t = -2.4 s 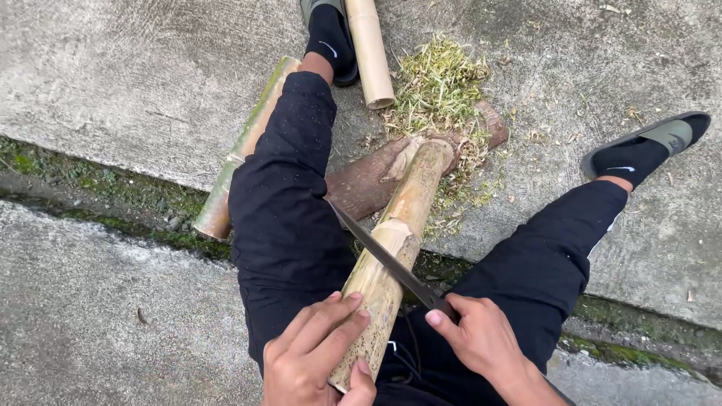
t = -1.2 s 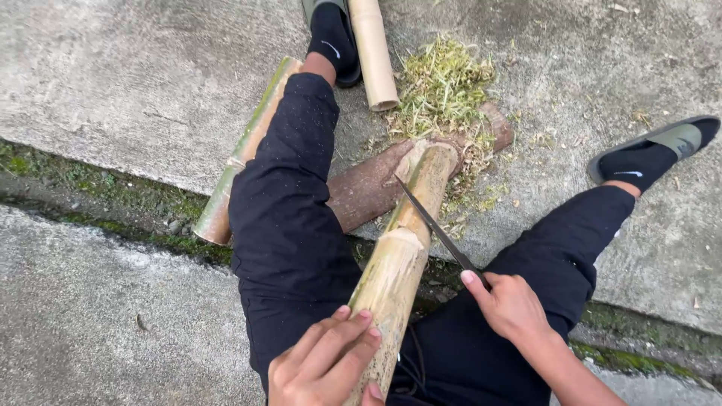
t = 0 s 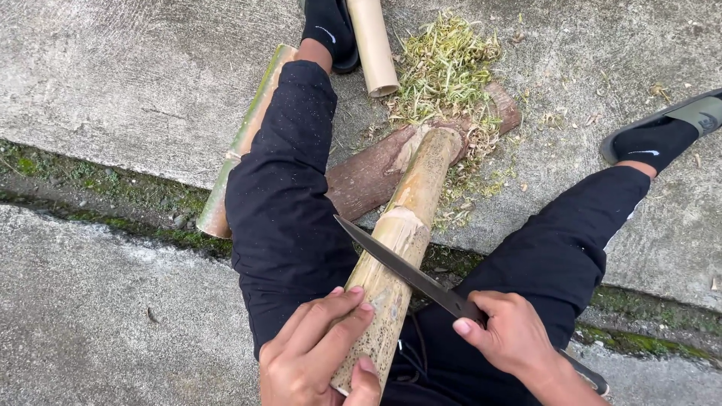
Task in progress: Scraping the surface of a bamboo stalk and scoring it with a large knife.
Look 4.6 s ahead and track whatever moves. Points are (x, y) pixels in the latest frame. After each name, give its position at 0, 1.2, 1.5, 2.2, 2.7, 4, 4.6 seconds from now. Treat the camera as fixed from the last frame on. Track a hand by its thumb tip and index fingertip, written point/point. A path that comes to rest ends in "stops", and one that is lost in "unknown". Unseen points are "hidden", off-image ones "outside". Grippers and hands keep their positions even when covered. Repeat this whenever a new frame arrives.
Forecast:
partly scraped green bamboo stalk: (395, 250) (401, 255) (405, 254) (401, 256) (400, 262) (404, 267) (400, 257)
large dark knife: (453, 304) (462, 267) (453, 300) (457, 274) (455, 289) (472, 254) (455, 275)
left hand: (360, 361)/(365, 311) (372, 345)/(375, 301) (375, 350)/(379, 305) (341, 340)/(360, 302) (347, 336)/(365, 303) (360, 356)/(376, 318) (352, 338)/(369, 307)
right hand: (454, 322)/(481, 324) (460, 281)/(479, 295) (455, 304)/(479, 313) (458, 290)/(467, 301) (456, 302)/(476, 317) (468, 263)/(486, 283) (451, 290)/(469, 300)

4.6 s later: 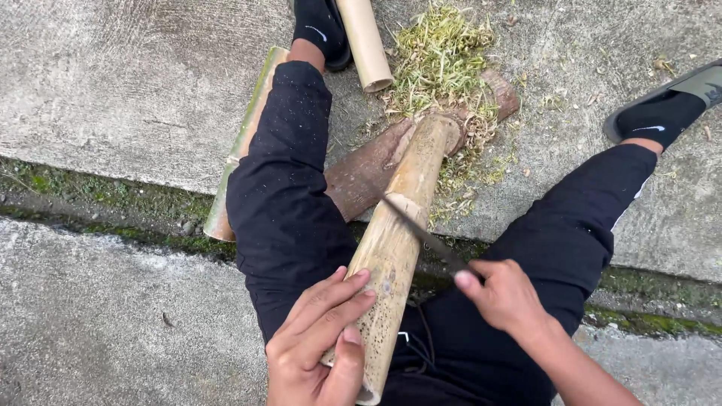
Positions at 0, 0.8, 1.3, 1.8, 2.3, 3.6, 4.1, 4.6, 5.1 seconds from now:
large dark knife: (457, 265) (454, 288) (467, 265) (458, 262) (452, 255) (444, 279) (443, 293) (448, 278) (449, 268)
left hand: (351, 327)/(366, 296) (347, 329)/(362, 297) (349, 320)/(364, 301) (346, 320)/(366, 305) (334, 316)/(358, 303) (350, 343)/(368, 317) (348, 338)/(361, 314) (343, 334)/(357, 314) (333, 326)/(349, 308)
right hand: (453, 279)/(473, 289) (454, 294)/(476, 299) (473, 271)/(484, 282) (460, 273)/(477, 286) (449, 272)/(472, 285) (446, 287)/(455, 298) (440, 302)/(467, 308) (445, 286)/(466, 292) (439, 282)/(465, 288)

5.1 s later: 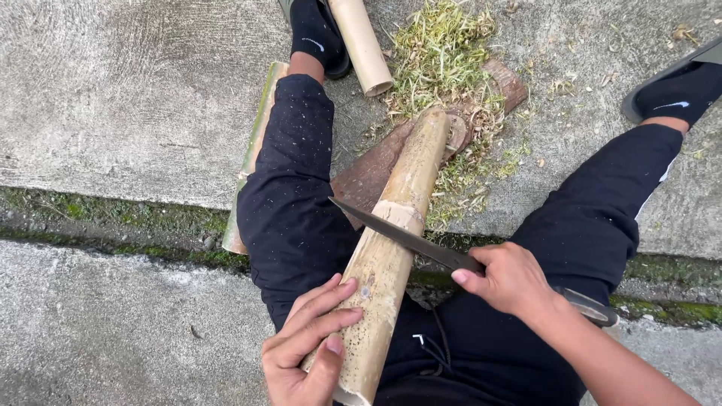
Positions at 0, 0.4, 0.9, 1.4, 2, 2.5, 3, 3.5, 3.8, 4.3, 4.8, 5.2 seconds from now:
large dark knife: (460, 263) (466, 248) (469, 236) (461, 255) (453, 253) (450, 274) (455, 268) (455, 263) (455, 267) (461, 238) (468, 241) (460, 262)
left hand: (335, 333)/(352, 313) (334, 334)/(352, 314) (341, 339)/(355, 318) (325, 330)/(348, 312) (306, 328)/(334, 307) (308, 327)/(334, 308) (310, 325)/(336, 306) (315, 327)/(339, 311) (318, 329)/(341, 312) (313, 331)/(342, 314) (306, 336)/(340, 323) (287, 340)/(342, 332)
right hand: (449, 278)/(480, 282) (454, 265)/(482, 272) (459, 248)/(486, 261) (451, 267)/(478, 275) (442, 268)/(473, 277) (440, 278)/(475, 282) (445, 277)/(475, 281) (444, 273)/(473, 277) (446, 268)/(473, 273) (448, 258)/(475, 265) (457, 248)/(483, 263) (446, 277)/(473, 279)

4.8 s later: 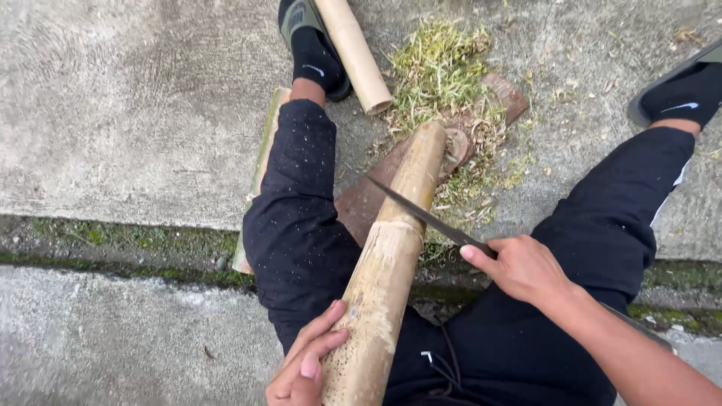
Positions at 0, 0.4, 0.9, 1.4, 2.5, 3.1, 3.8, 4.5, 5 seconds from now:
partly scraped green bamboo stalk: (388, 259) (388, 252) (389, 252) (388, 253) (384, 248) (388, 246) (385, 250) stops
large dark knife: (475, 246) (466, 268) (470, 255) (469, 253) (457, 281) (454, 261) (447, 272) (457, 248) (458, 251)
left hand: (307, 348)/(343, 334) (290, 353)/(345, 343) (289, 352)/(343, 341) (299, 357)/(328, 328) (275, 354)/(335, 335) (362, 381)/(329, 351) (378, 369)/(353, 357) (377, 367)/(348, 362) (376, 367)/(346, 364)
right hand: (462, 254)/(492, 267) (451, 284)/(481, 285) (453, 275)/(484, 276) (452, 268)/(487, 275) (436, 299)/(478, 291) (438, 268)/(468, 278) (430, 280)/(461, 283) (443, 264)/(470, 271) (442, 262)/(473, 271)

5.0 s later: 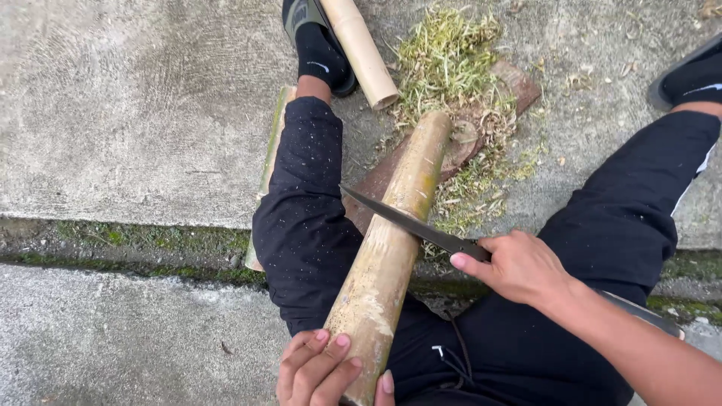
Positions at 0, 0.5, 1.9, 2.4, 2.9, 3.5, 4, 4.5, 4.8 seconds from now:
partly scraped green bamboo stalk: (388, 250) (386, 241) (387, 249) (386, 250) (382, 249) (379, 240) (381, 242) (375, 247) (374, 241)
large dark knife: (470, 250) (473, 241) (474, 251) (485, 234) (469, 257) (469, 254) (473, 253) (465, 264) (469, 256)
left hand: (386, 369)/(355, 366) (385, 367)/(354, 366) (375, 359)/(335, 358) (366, 361)/(328, 360) (361, 358)/(322, 359) (349, 356)/(310, 354) (356, 358)/(321, 355) (337, 356)/(313, 345) (342, 356)/(316, 348)
right hand: (454, 263)/(488, 270) (459, 254)/(495, 265) (458, 264)/(491, 274) (466, 250)/(501, 268) (453, 270)/(484, 280) (451, 269)/(488, 284) (459, 265)/(494, 281) (446, 277)/(478, 287) (451, 270)/(484, 280)

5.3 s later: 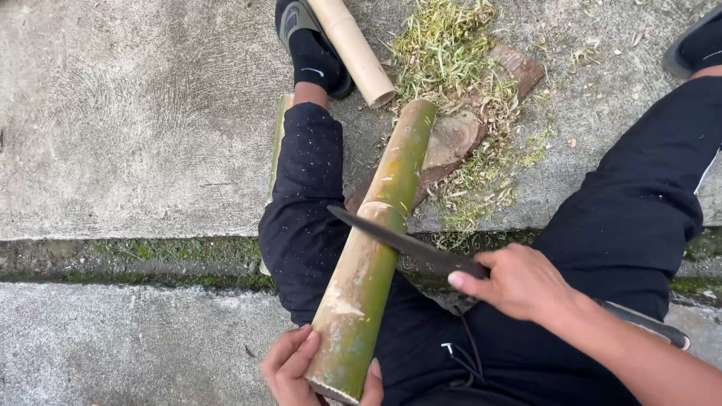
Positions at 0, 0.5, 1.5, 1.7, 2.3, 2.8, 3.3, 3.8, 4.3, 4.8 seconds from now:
partly scraped green bamboo stalk: (373, 242) (376, 240) (379, 242) (375, 246) (369, 241) (370, 244) (368, 255) (393, 260) stops
large dark knife: (472, 268) (476, 249) (481, 252) (472, 266) (476, 263) (468, 285) (472, 276) (471, 290) (462, 317) (469, 314)
left hand: (368, 361)/(311, 340) (371, 360)/(320, 341) (374, 361)/(317, 347) (372, 362)/(313, 348) (361, 360)/(301, 344) (356, 367)/(296, 352) (348, 379)/(280, 367) (353, 370)/(298, 357) (353, 372)/(300, 360) (363, 373)/(306, 361)
right hand: (452, 277)/(484, 282) (453, 271)/(486, 272) (459, 271)/(487, 271) (453, 284)/(487, 288) (459, 275)/(496, 284) (449, 297)/(483, 296) (450, 286)/(487, 290) (452, 301)/(484, 301) (444, 325)/(480, 319) (450, 317)/(485, 311)

